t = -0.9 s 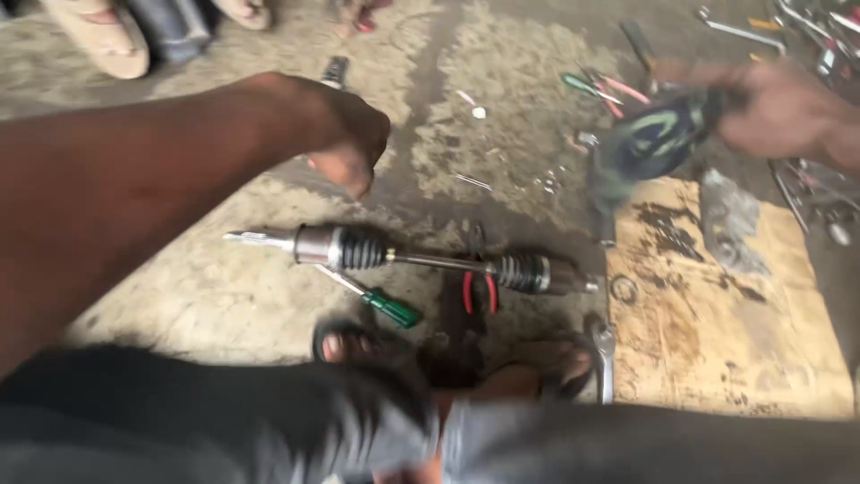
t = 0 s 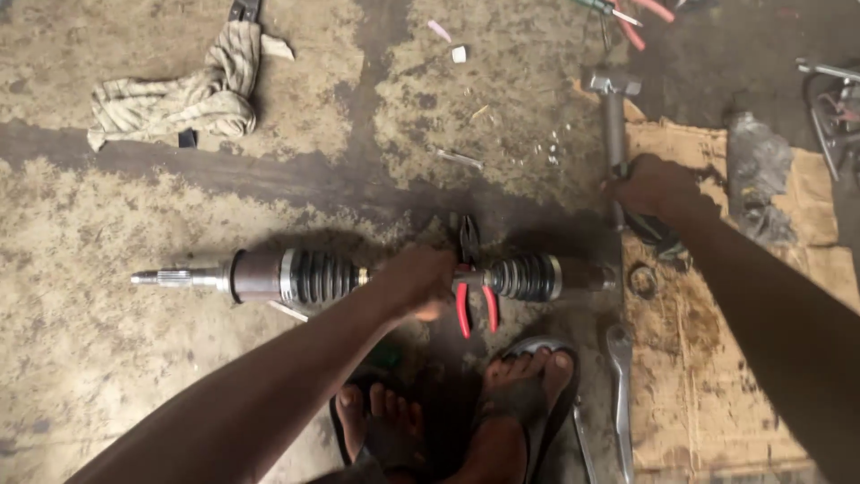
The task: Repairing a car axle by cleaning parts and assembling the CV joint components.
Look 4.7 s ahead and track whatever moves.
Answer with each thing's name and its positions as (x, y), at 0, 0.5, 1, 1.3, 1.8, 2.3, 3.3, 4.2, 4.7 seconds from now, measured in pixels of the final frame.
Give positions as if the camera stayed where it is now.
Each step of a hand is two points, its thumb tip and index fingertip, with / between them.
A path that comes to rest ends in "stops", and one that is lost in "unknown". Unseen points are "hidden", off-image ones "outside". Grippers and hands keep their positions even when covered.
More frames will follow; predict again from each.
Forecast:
steel hammer: (615, 138) (642, 165) (534, 286) (461, 293) (495, 294) (470, 288) (425, 277) (411, 453) (439, 481)
dark green-striped rag: (652, 226) (687, 258) (600, 407) (585, 289) (419, 198) (377, 206) (422, 343) (573, 270) (516, 367)
CV axle shaft with black boots: (390, 277) (355, 297) (440, 338) stops
left hand: (432, 302)/(434, 297) (414, 317)/(415, 302) (473, 242)/(437, 252) (439, 205)/(412, 235) (402, 224)/(397, 222) (402, 129)/(370, 179) (397, 205)/(351, 271) (442, 470)/outside outside
right hand: (601, 193)/(635, 185) (645, 215)/(648, 216) (551, 361)/(561, 360) (529, 309)/(547, 259) (397, 246)/(394, 233) (393, 245)/(404, 229) (431, 357)/(484, 297) (673, 253)/(615, 211) (498, 374)/(511, 303)

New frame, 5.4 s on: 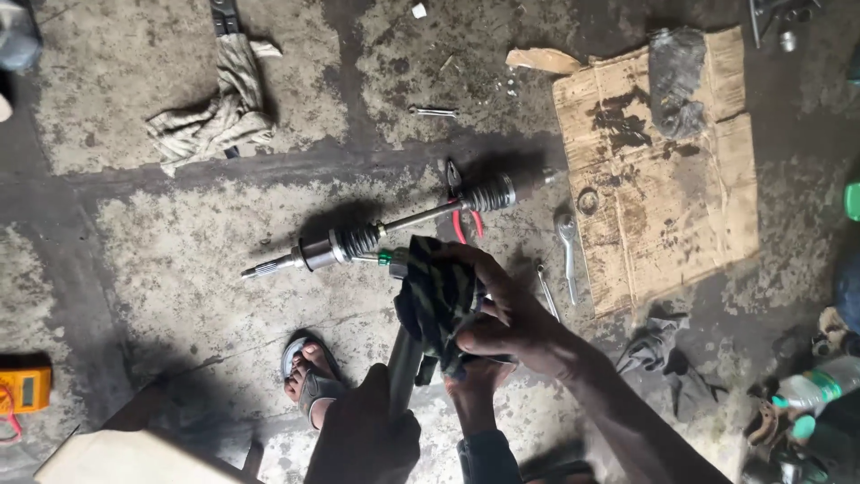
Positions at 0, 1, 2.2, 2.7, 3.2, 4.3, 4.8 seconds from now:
steel hammer: (406, 350) (416, 353) hidden hidden (405, 317) (572, 264) (559, 261)
dark green-striped rag: (438, 298) (442, 284) (462, 309) (463, 317) (458, 352) (367, 215) (367, 218)
left hand: (403, 423)/(387, 402) (384, 437)/(379, 405) unknown
right hand: (453, 339)/(450, 249) (425, 299)/(403, 271) (437, 300)/(447, 273) (471, 246)/(455, 251) (445, 321)/(439, 303) (554, 278)/(571, 281) (554, 268)/(565, 240)

